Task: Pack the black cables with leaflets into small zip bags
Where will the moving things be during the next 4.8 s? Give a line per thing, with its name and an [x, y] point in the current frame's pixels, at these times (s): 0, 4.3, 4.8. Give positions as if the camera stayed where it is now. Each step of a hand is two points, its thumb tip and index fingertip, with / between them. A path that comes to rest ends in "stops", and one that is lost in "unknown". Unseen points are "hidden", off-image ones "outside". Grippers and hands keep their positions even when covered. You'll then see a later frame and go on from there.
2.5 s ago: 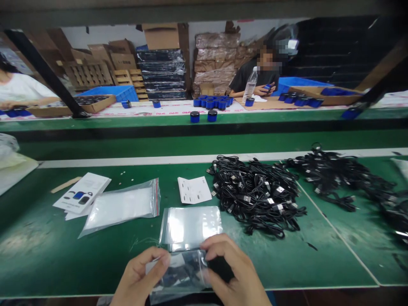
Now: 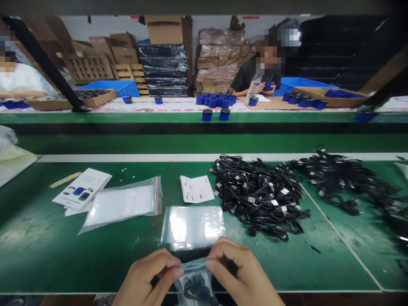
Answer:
right hand: [209, 260]/[211, 274] [191, 277]/[183, 281] [193, 279]/[184, 280]

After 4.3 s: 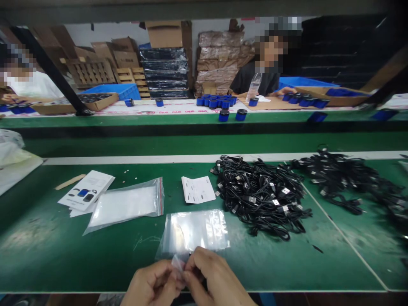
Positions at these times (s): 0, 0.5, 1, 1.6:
small clear zip bag: [178, 268] [182, 266] [165, 256] [173, 252]
white folded leaflet: [198, 190] [198, 190] [198, 190] [189, 186]
right hand: [194, 276]/[186, 281] [195, 278]/[187, 280] [199, 269]/[188, 267] [179, 192]/[191, 179]

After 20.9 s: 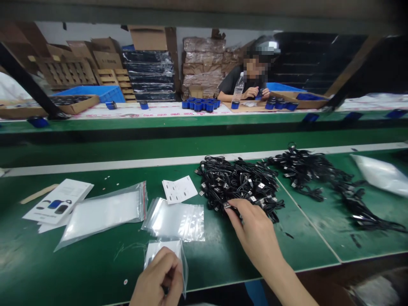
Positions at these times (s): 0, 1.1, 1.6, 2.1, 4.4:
small clear zip bag: hidden [165, 261] [164, 259] [159, 260] [171, 300]
coiled black USB cable: [232, 209] [199, 250] [195, 278] [201, 277] hidden
right hand: [231, 206]/[227, 205] [208, 259]/[212, 256] [209, 284]/[210, 285] [210, 282]/[214, 280] [183, 282]/[181, 285]

